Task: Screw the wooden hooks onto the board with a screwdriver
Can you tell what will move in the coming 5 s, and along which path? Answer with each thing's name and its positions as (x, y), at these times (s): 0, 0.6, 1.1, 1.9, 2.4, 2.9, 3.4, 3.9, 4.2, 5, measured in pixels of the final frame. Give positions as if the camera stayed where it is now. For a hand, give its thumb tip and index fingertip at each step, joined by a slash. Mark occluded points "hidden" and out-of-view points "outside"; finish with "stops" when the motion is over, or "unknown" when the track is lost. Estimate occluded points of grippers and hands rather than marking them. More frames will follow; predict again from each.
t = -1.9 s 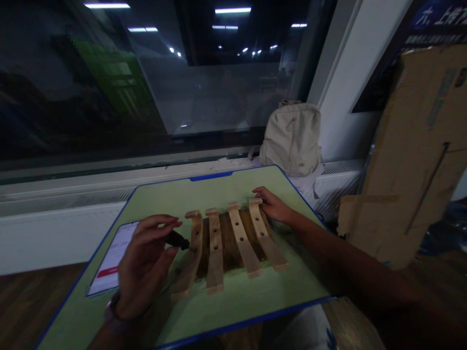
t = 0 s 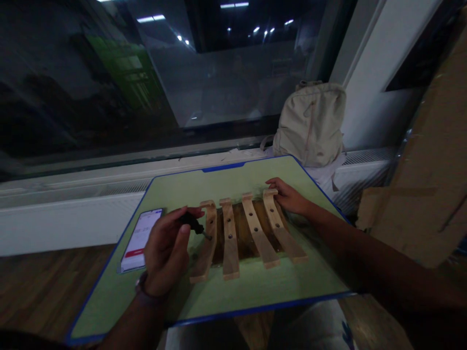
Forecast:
left hand: (189, 225)/(183, 209) (196, 232)/(189, 219) (200, 236)/(189, 221) (192, 225)/(189, 211) (189, 229)/(188, 217) (191, 227)/(183, 208) (196, 226)/(188, 211) (198, 228)/(189, 215) (193, 233)/(191, 219) (187, 225)/(171, 207)

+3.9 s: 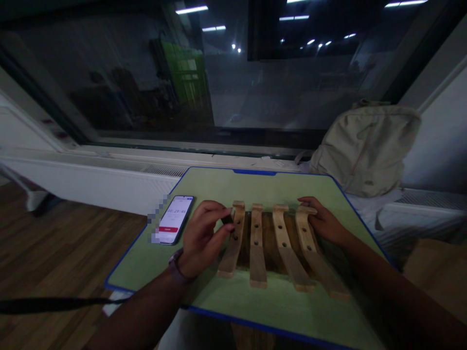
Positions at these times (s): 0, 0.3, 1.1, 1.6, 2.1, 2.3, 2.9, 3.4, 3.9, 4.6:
left hand: (232, 226)/(231, 212) (229, 229)/(234, 216) (223, 220)/(218, 200) (225, 219)/(220, 202) (223, 217)/(222, 203) (223, 222)/(225, 207) (230, 221)/(223, 208) (228, 223)/(224, 209) (230, 223)/(224, 209) (228, 228)/(227, 209)

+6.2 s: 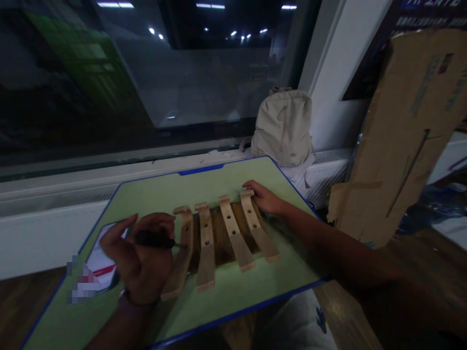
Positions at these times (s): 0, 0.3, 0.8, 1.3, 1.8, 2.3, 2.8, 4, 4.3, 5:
black-handled screwdriver: (162, 241) (171, 260) (175, 231) (157, 232) (155, 234) (158, 237) (155, 240) (175, 216) (174, 218) (172, 226)
left hand: (142, 234)/(132, 223) (155, 290)/(164, 218) (183, 237)/(178, 219) (163, 233)/(136, 222) (160, 234)/(132, 226) (170, 240)/(144, 231) (171, 237)/(144, 231) (179, 207)/(168, 204) (187, 214)/(170, 205) (166, 224)/(163, 210)

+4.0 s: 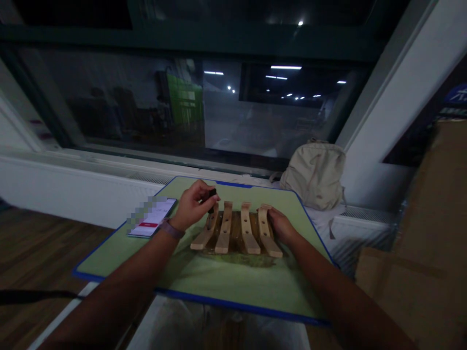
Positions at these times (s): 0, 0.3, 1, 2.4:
black-handled screwdriver: (212, 201) (213, 201) (208, 207) (204, 208)
left hand: (218, 196)/(211, 192) (223, 201)/(214, 192) (205, 205)/(208, 194) (204, 211)/(203, 196)

